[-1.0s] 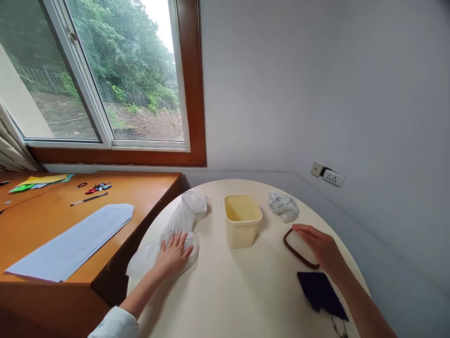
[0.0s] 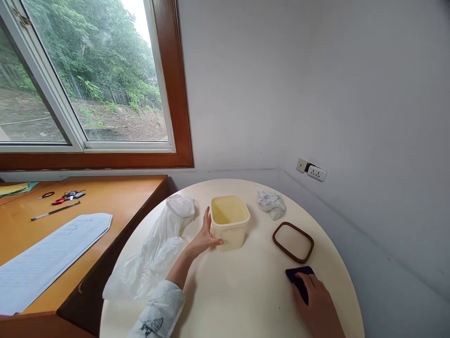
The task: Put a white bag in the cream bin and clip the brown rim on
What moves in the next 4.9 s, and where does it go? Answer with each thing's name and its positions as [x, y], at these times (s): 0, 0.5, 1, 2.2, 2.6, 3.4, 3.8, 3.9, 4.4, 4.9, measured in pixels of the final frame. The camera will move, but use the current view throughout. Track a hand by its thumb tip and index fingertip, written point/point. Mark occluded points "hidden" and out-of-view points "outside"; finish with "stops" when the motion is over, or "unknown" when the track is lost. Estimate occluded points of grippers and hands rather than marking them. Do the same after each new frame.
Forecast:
white plastic bag with crumpled paper inside: [271, 204] [271, 204] [271, 204] [268, 198] [272, 193] [283, 231] [273, 273] [270, 284] [258, 298] [256, 295]
left hand: [224, 240]/[206, 205] [227, 233]/[208, 198] [227, 234]/[205, 200] [220, 249]/[200, 218] unknown
right hand: [295, 284]/[294, 276] [296, 284]/[294, 276] [297, 284]/[296, 276] [275, 189]/[275, 187] [282, 174]/[280, 176] [292, 212]/[290, 213] [283, 255]/[286, 248] [278, 265]/[282, 259] [285, 286]/[256, 271] [250, 271]/[244, 255]

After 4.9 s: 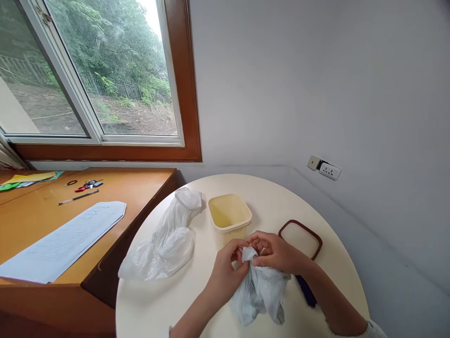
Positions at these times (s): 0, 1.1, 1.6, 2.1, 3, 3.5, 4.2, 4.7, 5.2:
white plastic bag with crumpled paper inside: [259, 287] [246, 286] [248, 295] [238, 298] [238, 296] [241, 310] [238, 305] [240, 306] [242, 303]
left hand: [246, 263]/[250, 251] [241, 256]/[241, 257] [244, 263]/[247, 271] [238, 256]/[237, 263] [234, 257]/[236, 263] [243, 266]/[238, 282] [240, 257]/[234, 271] [242, 272]/[234, 282] [241, 258]/[234, 272]
right hand: [253, 264]/[248, 249] [257, 271]/[257, 267] [251, 264]/[253, 261] [248, 281]/[253, 271] [251, 283]/[252, 284] [243, 279]/[247, 280] [247, 292]/[247, 282] [251, 277]/[257, 277] [249, 286]/[253, 280]

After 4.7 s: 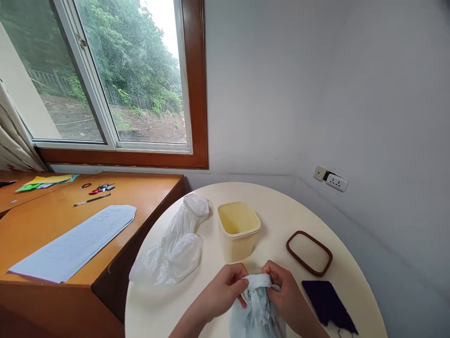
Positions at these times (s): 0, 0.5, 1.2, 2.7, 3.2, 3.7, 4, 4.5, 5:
white plastic bag with crumpled paper inside: [257, 309] [258, 307] [261, 307] [261, 303] [264, 286] [275, 288] [296, 238] [239, 191] [246, 209]
small cream plastic bin: [238, 230] [238, 230] [238, 230] [238, 230] [238, 230] [238, 230] [238, 230] [238, 242] [244, 242]
left hand: [255, 278]/[247, 288] [253, 265]/[246, 279] [262, 270]/[257, 279] [252, 262]/[249, 273] [245, 252]/[241, 263] [251, 236]/[252, 229] [240, 243]/[238, 229] [235, 234]/[225, 213] [231, 222]/[226, 212]
right hand: [262, 285]/[269, 285] [261, 293]/[265, 288] [264, 282]/[276, 290] [271, 304]/[282, 300] [282, 281]/[282, 256] [283, 248]/[279, 261] [313, 176]/[299, 185] [259, 159]/[252, 161] [242, 179]/[238, 184]

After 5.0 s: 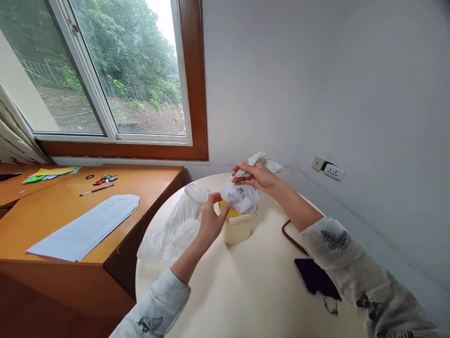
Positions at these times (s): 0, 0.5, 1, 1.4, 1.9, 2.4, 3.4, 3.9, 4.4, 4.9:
white plastic bag with crumpled paper inside: [243, 192] [239, 195] [240, 197] [242, 197] [246, 193] [249, 181] [233, 181] [237, 180] [240, 181] [247, 190]
left hand: [229, 205]/[224, 196] [229, 206]/[224, 204] [229, 204]/[229, 204] [230, 207]/[226, 213] [245, 207]/[235, 216] [247, 202]/[238, 206] [249, 193]/[240, 192] [239, 176]/[234, 168] [236, 176]/[233, 171] [229, 182]/[226, 169]
right hand: [239, 164]/[236, 169] [236, 171]/[233, 177] [234, 175]/[232, 180] [233, 181]/[233, 185] [238, 185]/[240, 186] [249, 164]/[247, 163] [242, 181]/[243, 176] [241, 178]/[239, 180] [254, 166]/[254, 167] [248, 163]/[245, 166]

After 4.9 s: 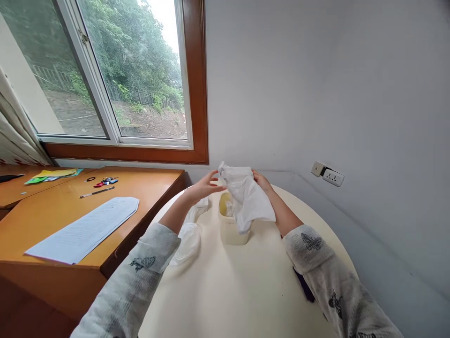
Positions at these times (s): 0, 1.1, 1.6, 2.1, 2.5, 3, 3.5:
white plastic bag with crumpled paper inside: [245, 195] [237, 182] [235, 188] [238, 245] [244, 233] [242, 231] [240, 232]
left hand: [227, 187]/[225, 174] [218, 161]/[217, 159] unknown
right hand: [246, 169]/[244, 172] [256, 164]/[258, 171] [283, 167]/[283, 172] [286, 228]/[294, 236] [271, 242]/[277, 207] [269, 237]/[267, 224] [259, 260]/[251, 245]

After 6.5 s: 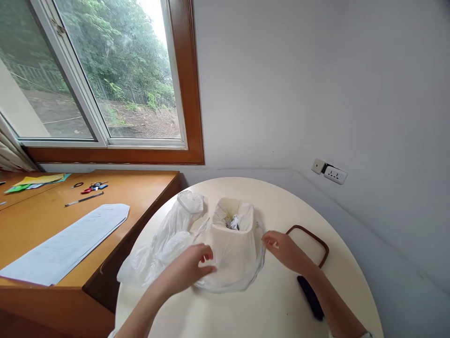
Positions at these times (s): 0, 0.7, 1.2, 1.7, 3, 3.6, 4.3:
white plastic bag with crumpled paper inside: [231, 248] [235, 250] [239, 259] [244, 279] [247, 287] [246, 285] [245, 271]
small cream plastic bin: [233, 235] [235, 237] [239, 246] [247, 264] [251, 267] stops
left hand: [215, 263]/[213, 259] [212, 207]/[218, 201] [214, 217]/[226, 211] [217, 238]/[222, 223] [250, 271]/[243, 276] [249, 270]/[240, 272] [227, 263]/[229, 237]
right hand: [266, 241]/[263, 244] [258, 204]/[251, 197] unknown

